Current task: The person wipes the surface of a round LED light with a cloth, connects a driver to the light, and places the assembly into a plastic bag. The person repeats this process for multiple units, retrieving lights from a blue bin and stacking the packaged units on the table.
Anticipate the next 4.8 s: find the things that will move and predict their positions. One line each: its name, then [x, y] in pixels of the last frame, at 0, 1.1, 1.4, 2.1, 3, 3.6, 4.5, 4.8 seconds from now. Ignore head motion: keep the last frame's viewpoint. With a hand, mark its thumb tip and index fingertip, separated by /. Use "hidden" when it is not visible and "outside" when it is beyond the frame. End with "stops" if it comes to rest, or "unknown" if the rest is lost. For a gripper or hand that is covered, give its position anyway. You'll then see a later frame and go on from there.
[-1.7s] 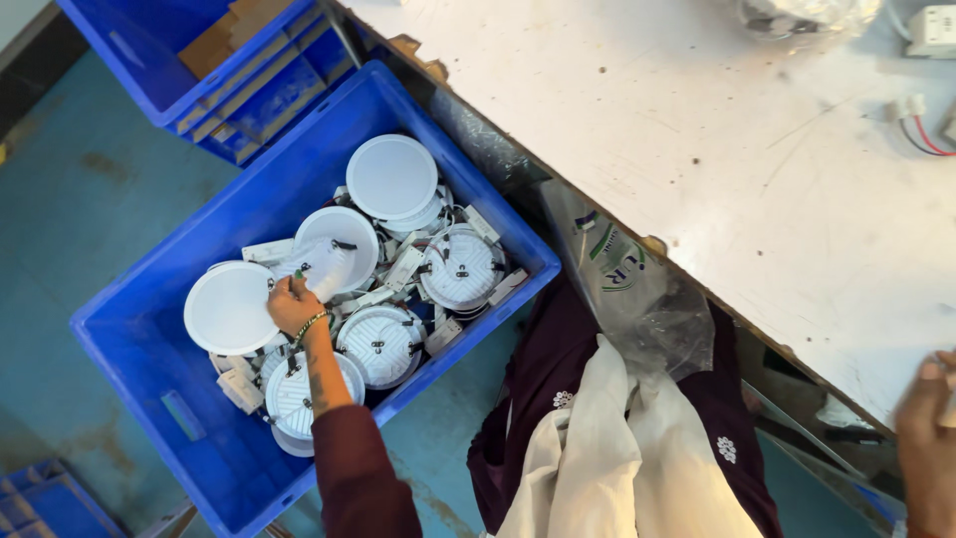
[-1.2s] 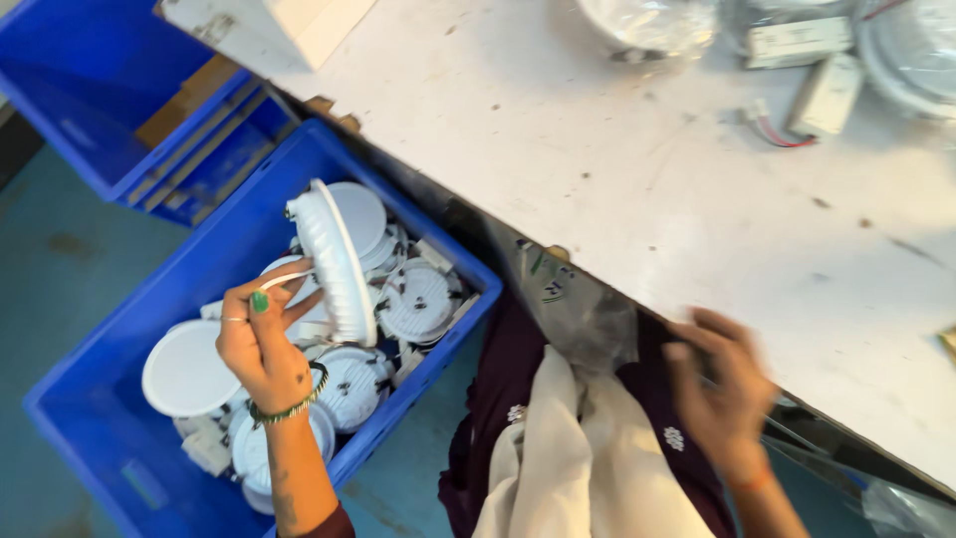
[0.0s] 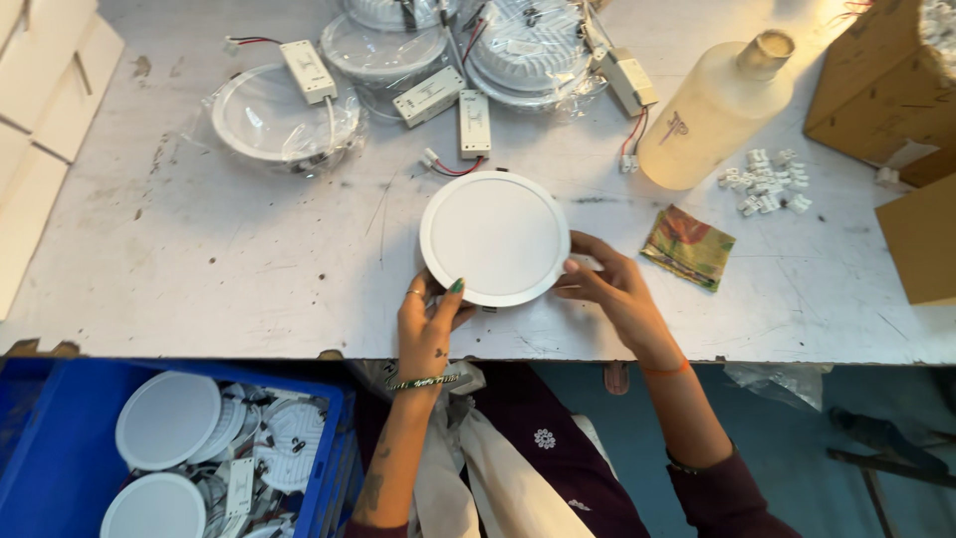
translucent plastic bottle: [713, 115] [713, 115] [713, 115] [767, 212] [773, 230] [772, 228] [780, 132] [722, 130]
left hand: [460, 283]/[454, 265] [395, 268]/[399, 259] [393, 265]/[399, 256] [396, 261]/[400, 259] [397, 260]/[401, 261] [398, 261]/[400, 262] [399, 258]/[402, 259] [401, 254]/[402, 254]
right hand: [573, 260]/[564, 239] [682, 233]/[696, 211] [668, 157]/[817, 76] [714, 236]/[762, 178] [741, 262]/[721, 217] [743, 258]/[710, 216] [716, 164]/[857, 88] [688, 163]/[796, 101]

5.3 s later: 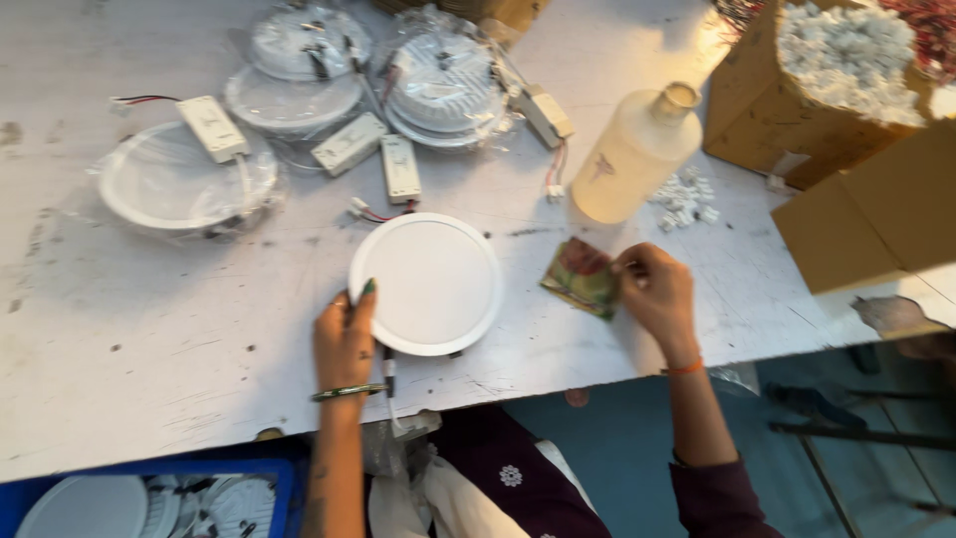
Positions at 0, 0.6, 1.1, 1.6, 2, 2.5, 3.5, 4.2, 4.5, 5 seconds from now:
round white LED light: [427, 284] [430, 281] [421, 287] [431, 292] [435, 294] stops
folded green and red cloth: [581, 278] [426, 274] [470, 246] [460, 231] [424, 226] [413, 226] [431, 231] [467, 326] [441, 252] [441, 244]
left hand: [372, 285]/[380, 308] [368, 282]/[369, 272] [358, 289]/[363, 274] [362, 292]/[384, 295] [366, 290]/[392, 305] [372, 289]/[392, 301] [373, 292]/[383, 281] [368, 294]/[375, 279] [383, 289]/[391, 284] [368, 294]/[392, 281]
right hand: [617, 262]/[620, 258] [426, 309]/[409, 258] [463, 279]/[446, 233] [457, 268]/[440, 225] [438, 269]/[401, 220] [441, 270]/[390, 231] [432, 256]/[403, 231] [470, 355]/[450, 316] [436, 286]/[418, 242] [472, 281]/[416, 262]

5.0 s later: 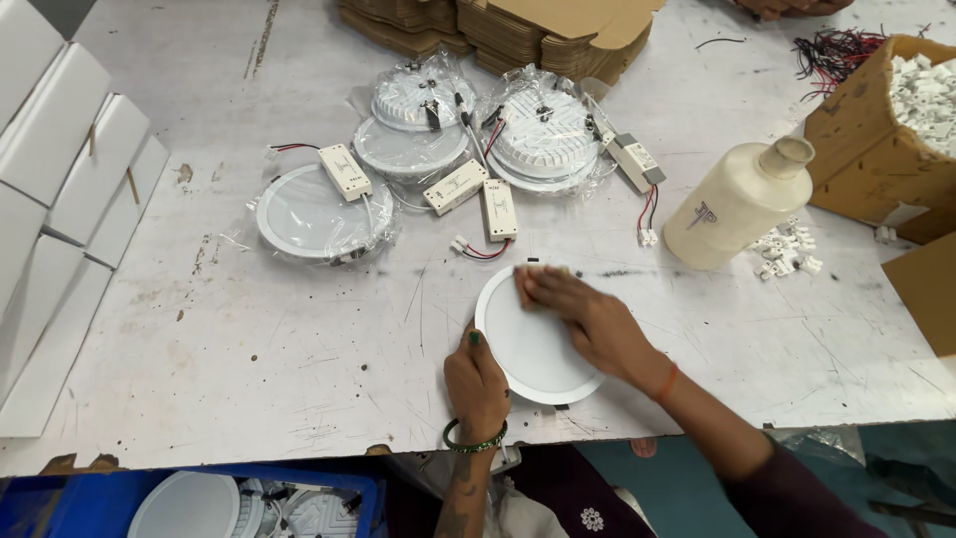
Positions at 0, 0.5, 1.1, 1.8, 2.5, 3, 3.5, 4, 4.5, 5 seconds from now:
folded green and red cloth: [544, 285] [594, 328] [577, 296] [508, 308] [574, 282] [594, 290] [538, 260] [511, 271] [524, 262] [522, 260]
left hand: [477, 329]/[492, 317] [480, 322]/[484, 314] [477, 324]/[488, 322] [474, 323]/[483, 320] [475, 327]/[490, 343] [475, 324]/[494, 346] [477, 321]/[493, 333] [477, 322]/[485, 325] [478, 320]/[490, 322] [476, 319]/[490, 331]
right hand: [572, 322]/[519, 301] [592, 357]/[569, 318] [595, 332]/[557, 294] [553, 339]/[489, 317] [596, 326]/[542, 295] [623, 320]/[569, 295] [556, 291]/[501, 273] [535, 289]/[497, 273] [540, 285]/[505, 274] [553, 293]/[494, 270]

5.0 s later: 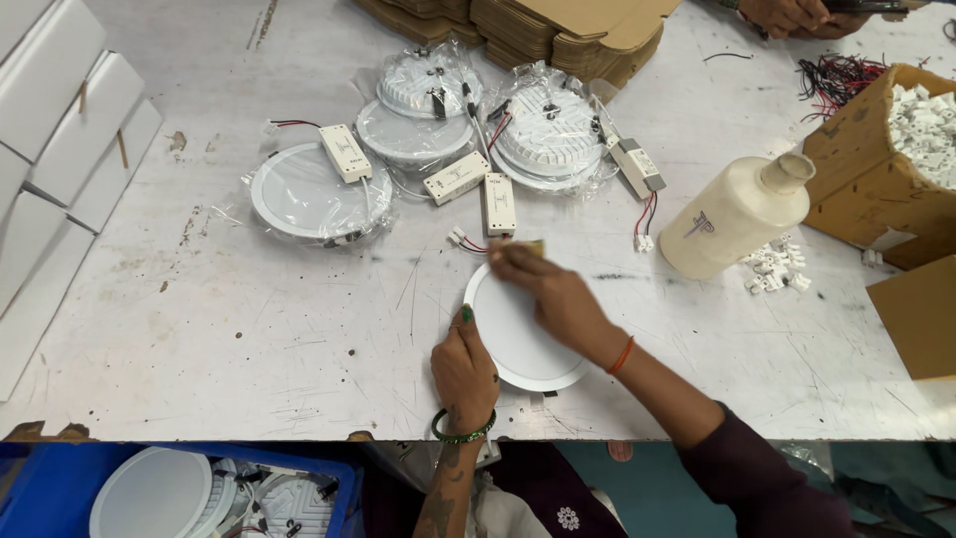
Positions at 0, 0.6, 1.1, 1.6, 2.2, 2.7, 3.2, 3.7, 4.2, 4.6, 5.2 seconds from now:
round white LED light: [530, 321] [526, 321] [526, 321] [532, 322] [527, 321] [518, 314] [483, 296] [476, 299] [474, 300] [416, 294] [392, 291]
LED driver box with wires: hidden hidden hidden hidden hidden [488, 453] [490, 452] [490, 453] [486, 446] [501, 489] [577, 371]
folded green and red cloth: [517, 256] [502, 318] [602, 337] [598, 353] [607, 370] [666, 366] [694, 345] [678, 338] stops
left hand: [467, 311]/[480, 324] [459, 315]/[478, 332] [461, 318]/[472, 321] [463, 313]/[478, 339] [459, 317]/[472, 326] [451, 316]/[468, 329] [423, 321]/[434, 309] [416, 337]/[426, 320] [441, 339]/[444, 323] [408, 347]/[398, 325] [539, 427]/[554, 406]
right hand: [545, 291]/[489, 263] [545, 354]/[480, 330] [632, 380]/[575, 332] [615, 393]/[571, 357] [624, 409]/[586, 357] [707, 366]/[668, 338] [731, 347]/[712, 323] [709, 359]/[733, 331] [504, 480]/[502, 436] [509, 519]/[503, 459] [642, 359]/[588, 345]

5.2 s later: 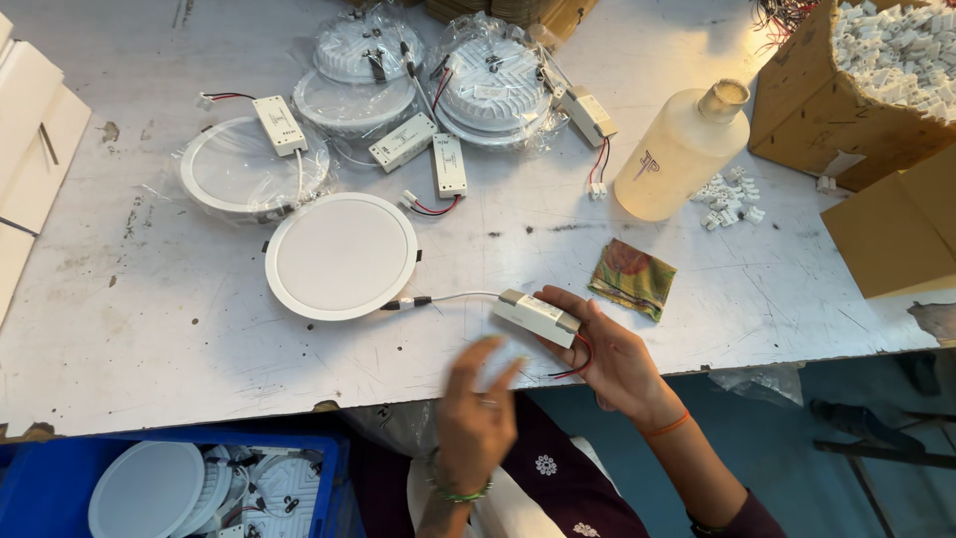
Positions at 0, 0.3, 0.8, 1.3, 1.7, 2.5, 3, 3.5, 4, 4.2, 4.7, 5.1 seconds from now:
LED driver box with wires: [536, 318] [529, 340] [500, 355] [478, 360] [469, 345] [473, 342] [474, 341] stops
small white wire connector: hidden hidden hidden hidden [717, 229] [595, 323] [592, 340] [607, 325] stops
left hand: [500, 375]/[513, 353] [576, 374]/[585, 351] [554, 359]/[547, 349] [573, 361]/[578, 342] [578, 331]/[571, 328] [573, 323]/[571, 319] [572, 323]/[572, 322] [574, 324]/[572, 323] [575, 326]/[574, 327] [576, 324]/[576, 325] [582, 324]/[583, 324] [579, 318]/[582, 313]
right hand: [594, 298]/[544, 292] [615, 313]/[568, 296] [573, 370]/[555, 339] [590, 351]/[589, 320] [709, 242]/[708, 225] [594, 319]/[588, 311] [598, 326]/[589, 325] [603, 335]/[602, 317] [601, 336]/[599, 319] [599, 336]/[598, 320] [602, 333]/[602, 319] [611, 329]/[608, 314]

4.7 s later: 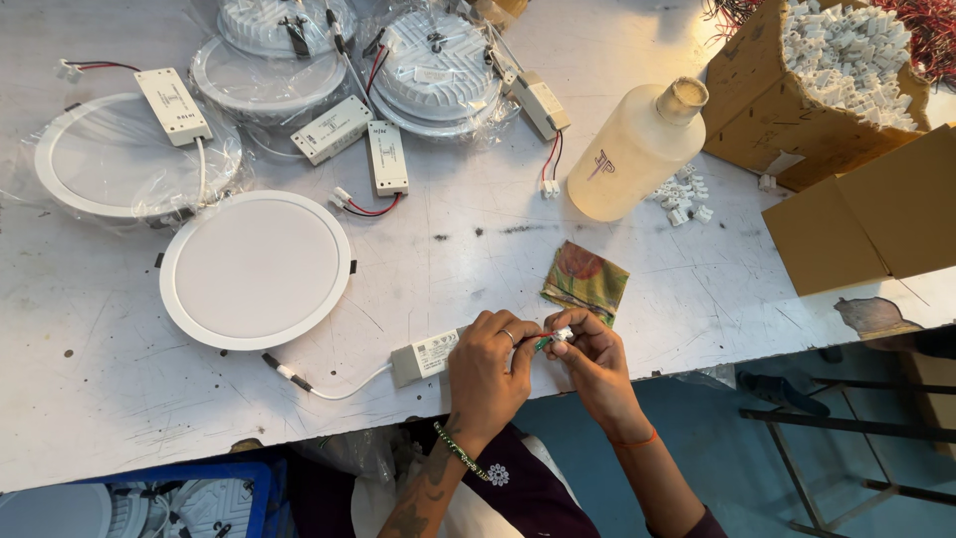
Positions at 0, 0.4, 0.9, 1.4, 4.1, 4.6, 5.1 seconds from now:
LED driver box with wires: [427, 357] [428, 357] [423, 361] [425, 360] [439, 355] [440, 353] [462, 309]
small white wire connector: [562, 335] [565, 332] [563, 327] [563, 331] [563, 319] [561, 318] [569, 250]
left hand: [535, 338]/[536, 338] [532, 332]/[535, 326] [520, 335]/[533, 321] [533, 342]/[539, 328] outside [260, 442]/[246, 412] [291, 460]/[291, 442]
right hand: [555, 343]/[556, 328] [564, 339]/[561, 323] [566, 330]/[557, 315] [564, 335]/[554, 323] [568, 322]/[556, 307] [555, 328]/[547, 307] [561, 255]/[557, 234]

